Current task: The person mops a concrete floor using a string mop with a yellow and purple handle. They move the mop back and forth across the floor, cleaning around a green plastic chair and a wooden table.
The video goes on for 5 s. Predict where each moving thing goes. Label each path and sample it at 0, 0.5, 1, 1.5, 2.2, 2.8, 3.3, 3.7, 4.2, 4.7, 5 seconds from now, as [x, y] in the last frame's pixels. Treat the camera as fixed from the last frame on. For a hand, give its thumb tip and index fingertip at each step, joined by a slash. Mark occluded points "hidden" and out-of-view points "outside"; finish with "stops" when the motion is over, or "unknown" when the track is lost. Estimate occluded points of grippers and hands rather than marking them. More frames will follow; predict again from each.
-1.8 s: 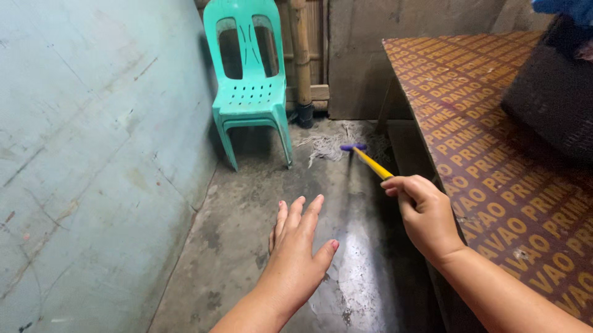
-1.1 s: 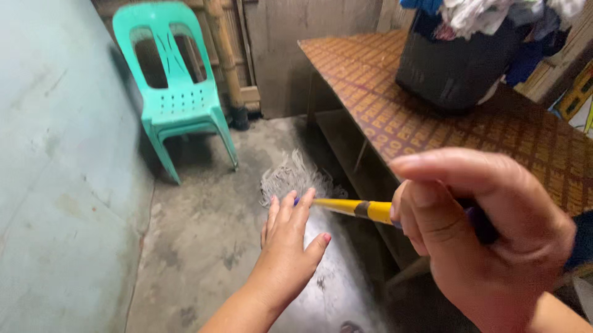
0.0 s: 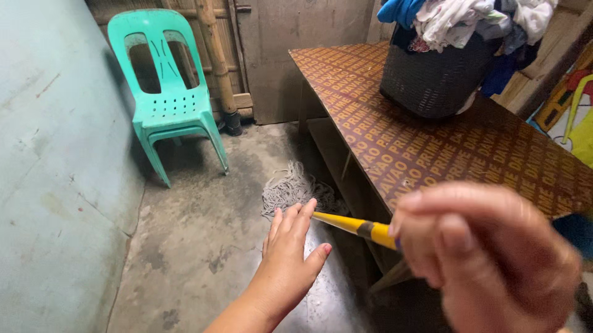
string mop with yellow and purple handle: [332, 220] [336, 172] [391, 205] [410, 232] [364, 228] [362, 245] [317, 228] outside [321, 231] [346, 199] [475, 233]
left hand: [327, 249]/[312, 200] [317, 268]/[297, 222] [377, 263]/[357, 213] [382, 278]/[359, 227] [371, 308]/[343, 248] [364, 302]/[344, 239] [290, 330]/[274, 263] outside/[318, 273] [320, 305]/[299, 242] [362, 267]/[336, 214] [435, 255]/[414, 197]
right hand: [447, 223]/[420, 201] [373, 216]/[373, 203] [465, 218]/[443, 194] [497, 235]/[487, 227] [409, 256]/[398, 247] [431, 251]/[420, 241] [357, 282]/[357, 270] outside [372, 243]/[366, 230] [381, 247]/[376, 237] [537, 260]/[506, 243]

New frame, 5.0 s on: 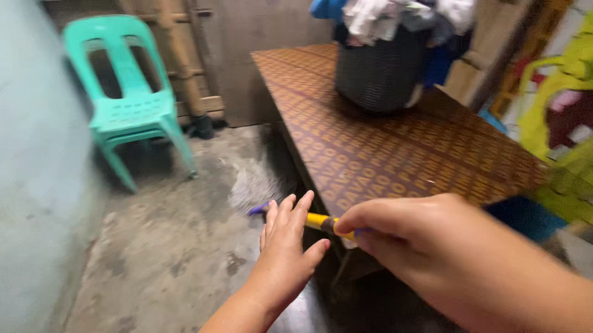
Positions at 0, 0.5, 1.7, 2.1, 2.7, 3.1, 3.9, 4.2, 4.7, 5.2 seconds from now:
string mop with yellow and purple handle: [313, 220] [288, 192] [225, 235] [205, 208] [217, 214] [213, 273] [233, 191] [236, 197] [257, 240] [220, 216]
left hand: [326, 246]/[310, 191] [299, 246]/[277, 194] [249, 279]/[237, 219] [179, 310]/[155, 254] [206, 301]/[188, 241] [251, 294]/[243, 229] [165, 325]/[135, 267] [191, 321]/[165, 260] [280, 281]/[265, 219] [221, 312]/[198, 253]
right hand: [357, 242]/[343, 228] [340, 185]/[332, 176] [312, 201]/[322, 202] [237, 216]/[251, 206] [253, 251]/[263, 239] [273, 278]/[292, 266] [270, 219]/[282, 201] [278, 237]/[287, 216] [327, 227]/[342, 225] [262, 213]/[270, 206]

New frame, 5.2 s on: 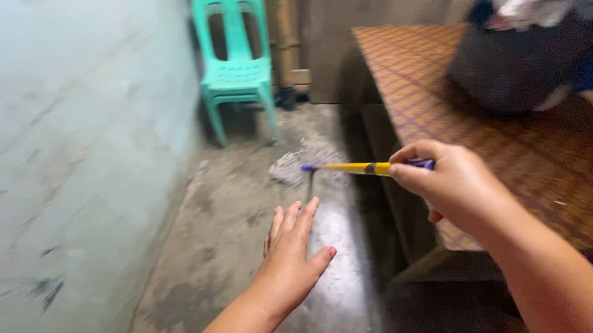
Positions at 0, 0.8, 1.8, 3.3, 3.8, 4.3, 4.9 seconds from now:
string mop with yellow and purple handle: [345, 167] [357, 174] [330, 156] [334, 162] [365, 181] [345, 170] [341, 160]
left hand: [332, 253]/[315, 198] [357, 244]/[343, 182] [314, 247]/[290, 192] [324, 248]/[301, 192] [367, 248]/[353, 186] [349, 243]/[332, 185] [339, 249]/[320, 191]
right hand: [392, 172]/[394, 169] [391, 197]/[397, 188] [356, 181]/[357, 167] [360, 208]/[352, 204] [427, 184]/[408, 173] [380, 195]/[367, 183] [375, 213]/[369, 204]

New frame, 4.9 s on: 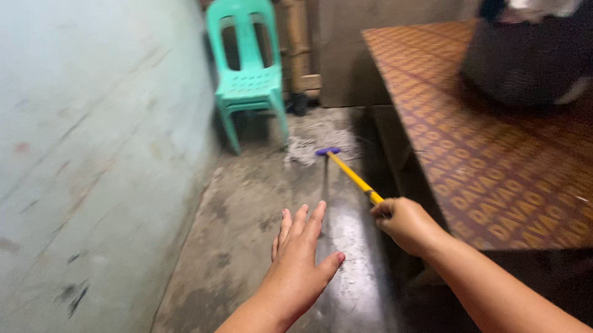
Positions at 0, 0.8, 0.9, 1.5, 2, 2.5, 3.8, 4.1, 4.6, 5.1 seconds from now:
string mop with yellow and purple handle: [346, 169] [366, 173] [351, 167] [347, 179] [400, 255] [353, 183] [416, 170] [404, 186] [478, 148] [325, 141]
left hand: [342, 259]/[322, 202] [368, 252]/[350, 196] [352, 255]/[332, 201] [332, 274]/[314, 215] [403, 286]/[398, 210] [367, 285]/[351, 217] [451, 243]/[436, 181] [458, 256]/[443, 191] [499, 196]/[503, 170] [342, 204]/[332, 163]
right hand: [379, 222]/[374, 212] [405, 185]/[393, 173] [391, 202]/[382, 188] [399, 224]/[385, 208] [443, 291]/[420, 252] [395, 227]/[391, 208] [475, 183]/[470, 169] [456, 230]/[446, 211] [536, 174]/[530, 146] [346, 177]/[348, 171]

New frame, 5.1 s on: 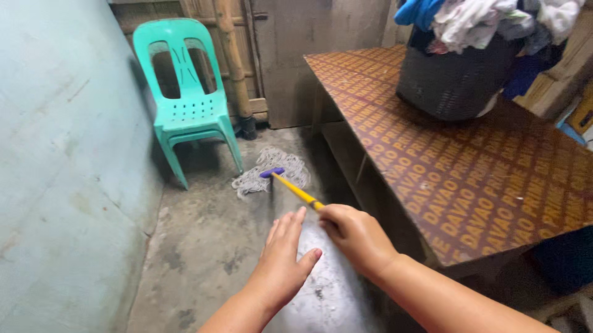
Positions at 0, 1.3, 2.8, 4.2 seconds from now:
string mop with yellow and purple handle: [290, 186] [278, 166] [303, 155] [294, 169]
left hand: [318, 253]/[300, 207] [281, 219]/[263, 175] [321, 217]/[293, 166] [319, 229]/[294, 177]
right hand: [319, 224]/[320, 216] [300, 202]/[295, 198] [319, 187]/[311, 170] [326, 196]/[328, 186]

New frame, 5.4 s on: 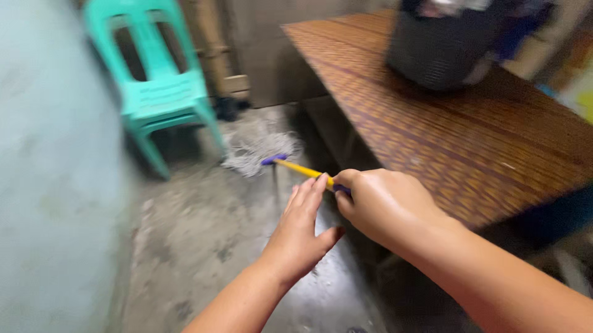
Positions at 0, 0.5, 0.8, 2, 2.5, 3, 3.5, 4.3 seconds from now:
string mop with yellow and purple handle: [296, 168] [368, 217] [345, 176] [413, 184] [414, 213] [405, 228] [278, 172] [222, 181]
left hand: [340, 231]/[323, 175] [476, 283]/[459, 262] [384, 240]/[385, 191] [442, 221]/[435, 211] [417, 258]/[404, 253] [401, 246]/[392, 227] [297, 244]/[271, 191] [270, 237]/[251, 147]
right hand: [340, 195]/[340, 185] [489, 287]/[483, 251] [392, 217]/[397, 201] [465, 237]/[454, 219] [443, 306]/[465, 284] [423, 308]/[443, 280] [312, 220]/[300, 215] [251, 236]/[249, 194]

